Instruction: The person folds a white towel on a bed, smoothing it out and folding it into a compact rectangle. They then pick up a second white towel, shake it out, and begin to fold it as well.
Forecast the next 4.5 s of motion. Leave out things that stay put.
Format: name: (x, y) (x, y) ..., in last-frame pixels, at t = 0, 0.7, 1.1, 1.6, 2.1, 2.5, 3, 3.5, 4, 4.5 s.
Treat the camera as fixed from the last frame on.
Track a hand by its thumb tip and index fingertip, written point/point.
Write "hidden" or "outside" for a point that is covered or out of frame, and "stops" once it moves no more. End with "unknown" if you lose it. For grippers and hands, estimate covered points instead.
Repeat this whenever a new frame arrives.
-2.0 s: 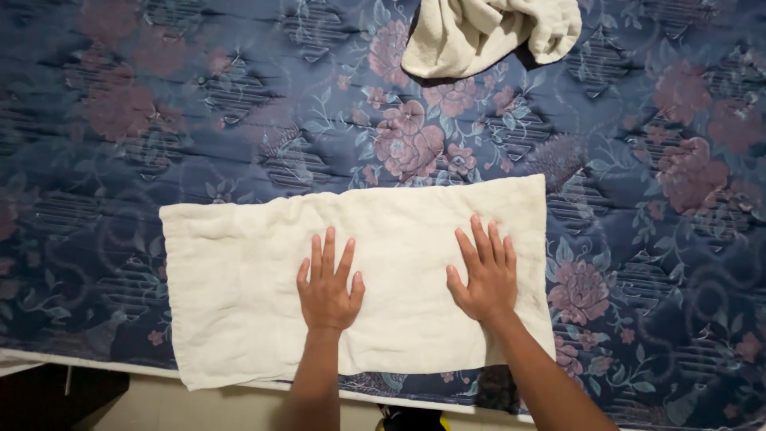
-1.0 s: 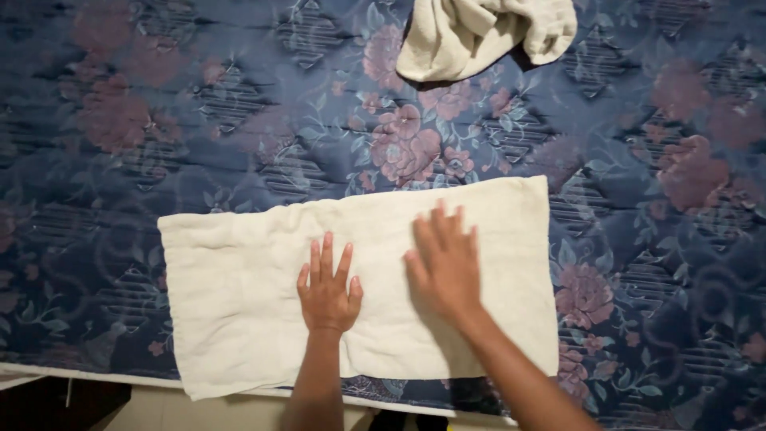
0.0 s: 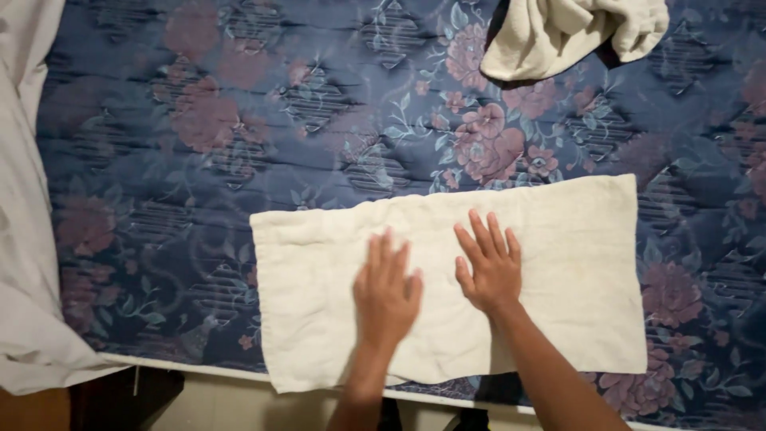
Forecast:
left hand: (417, 272)/(404, 241) (351, 250)/(329, 216) (309, 236)/(287, 206) (305, 266)/(296, 252) (264, 224)/(255, 210) (336, 297)/(336, 266) (384, 319)/(379, 283) (382, 347)/(366, 310) (396, 383)/(389, 344) (324, 393)/(331, 362)
right hand: (459, 258)/(458, 226) (418, 257)/(428, 224) (390, 262)/(390, 226) (392, 260)/(392, 227) (394, 259)/(393, 225) (394, 260)/(394, 226) (395, 260)/(396, 226) (422, 303)/(417, 264) (478, 377)/(478, 319) (482, 383)/(473, 332)

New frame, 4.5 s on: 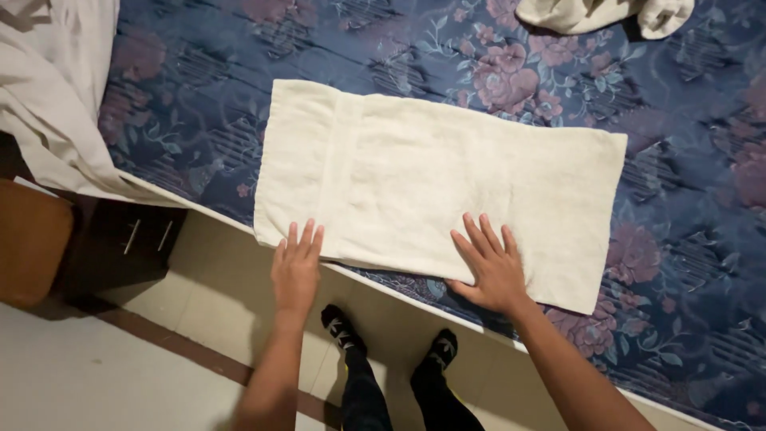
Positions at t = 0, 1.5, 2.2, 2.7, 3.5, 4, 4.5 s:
left hand: (307, 255)/(321, 228) (492, 274)/(490, 232) (525, 209)/(525, 159) (595, 158)/(617, 128) (567, 196)/(583, 161) (522, 214)/(534, 180) (526, 215)/(538, 180)
right hand: (450, 281)/(454, 230) (576, 288)/(601, 254) (555, 235)/(587, 205) (552, 237)/(580, 207) (554, 239)/(581, 211) (556, 240)/(585, 213) (559, 243)/(587, 215)

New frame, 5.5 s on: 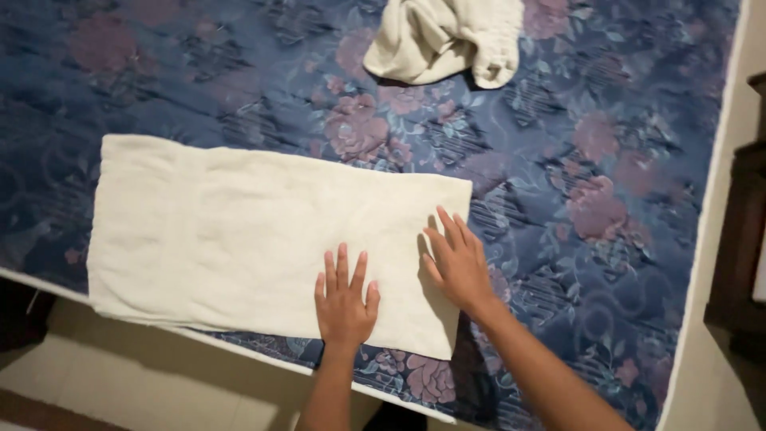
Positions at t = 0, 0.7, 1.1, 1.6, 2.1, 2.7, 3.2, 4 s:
white rectangular towel: (278, 245) (278, 245) (278, 245) (283, 229) (294, 234) (288, 252) stops
left hand: (373, 283)/(363, 252) (371, 280)/(362, 248) (378, 285)/(368, 266) (444, 292)/(413, 275) (426, 297)/(423, 289) (413, 313)/(390, 308) (345, 302)/(319, 300) (384, 273)/(346, 269)
right hand: (426, 259)/(427, 231) (414, 234)/(403, 203) (449, 240)/(411, 208) (461, 216)/(427, 200) (464, 206)/(441, 204) (444, 209)/(425, 204) (374, 193)/(355, 180) (421, 215)/(412, 171)

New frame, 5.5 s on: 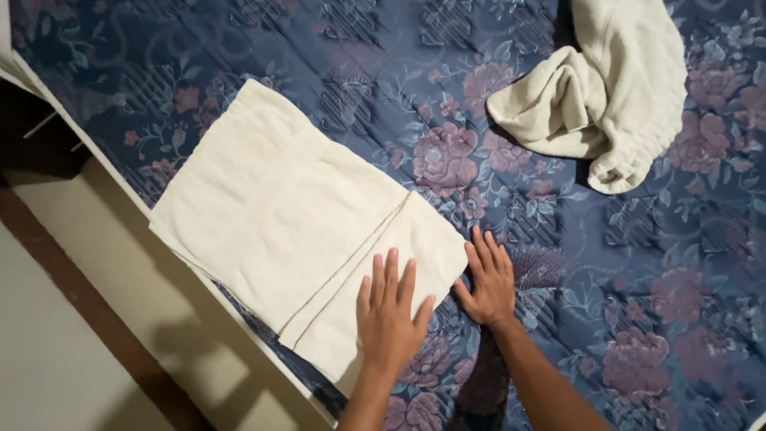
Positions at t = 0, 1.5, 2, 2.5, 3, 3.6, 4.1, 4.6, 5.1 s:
white rectangular towel: (309, 233) (309, 233) (348, 290) (351, 285) (341, 279) (352, 285) (352, 285) (346, 286) (319, 268)
left hand: (432, 297)/(411, 260) (400, 372)/(379, 337) (396, 383)/(366, 360) (371, 349)/(365, 349) (428, 383)/(393, 346) (396, 420)/(407, 373) (405, 420)/(410, 377) (405, 417)/(385, 399) (304, 351)/(284, 344)
right hand: (454, 278)/(467, 241) (470, 298)/(431, 280) (483, 336)/(454, 309) (435, 281)/(426, 268) (479, 290)/(460, 265) (507, 316)/(489, 305) (503, 333)/(481, 314) (496, 304)/(481, 290) (406, 243)/(400, 224)

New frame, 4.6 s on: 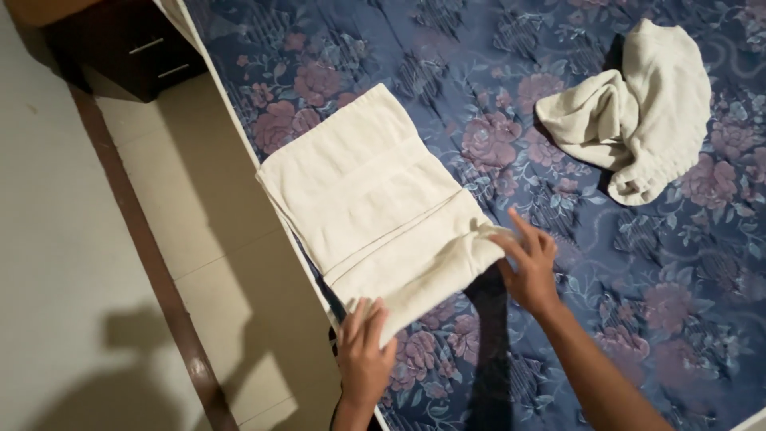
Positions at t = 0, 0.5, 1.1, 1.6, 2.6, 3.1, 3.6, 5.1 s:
white rectangular towel: (373, 215) (356, 191) (354, 182) (350, 184) (382, 216) (386, 226) (391, 224) (402, 242)
left hand: (395, 335)/(384, 307) (328, 246)/(314, 235) (344, 227)/(315, 202) (336, 243)/(325, 230) (406, 363)/(402, 349) (373, 352)/(372, 320) (368, 360)/(385, 328) (431, 348)/(424, 315)
right hand: (500, 260)/(490, 239) (436, 182)/(436, 161) (410, 197)/(409, 168) (414, 198)/(404, 163) (495, 321)/(492, 301) (523, 291)/(516, 272) (524, 269)/(509, 245) (469, 328)/(458, 294)

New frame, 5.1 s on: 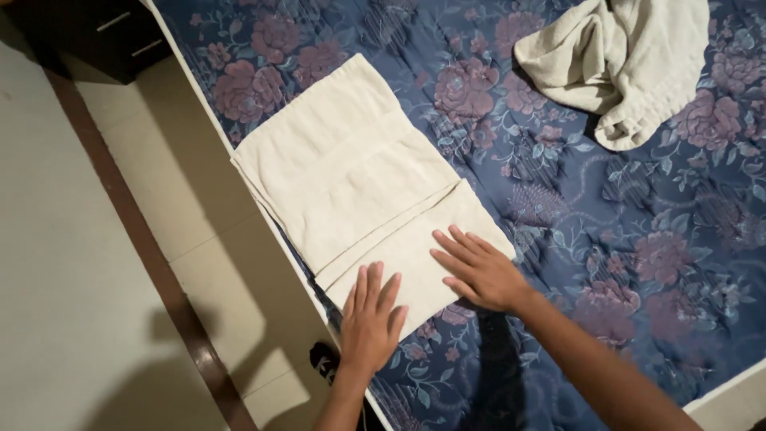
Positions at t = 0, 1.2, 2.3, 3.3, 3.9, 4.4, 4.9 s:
white rectangular towel: (369, 198) (334, 168) (340, 162) (334, 153) (347, 167) (319, 164) (321, 154)
left hand: (405, 306)/(397, 273) (321, 242)/(306, 227) (312, 204)/(305, 190) (363, 252)/(346, 192) (365, 272)/(348, 228) (304, 237)/(284, 214) (258, 164)/(251, 160)
right hand: (445, 283)/(431, 248) (437, 174)/(432, 154) (385, 177)/(378, 144) (409, 204)/(407, 145) (459, 197)/(430, 166) (411, 161)/(401, 126) (375, 92)/(365, 73)

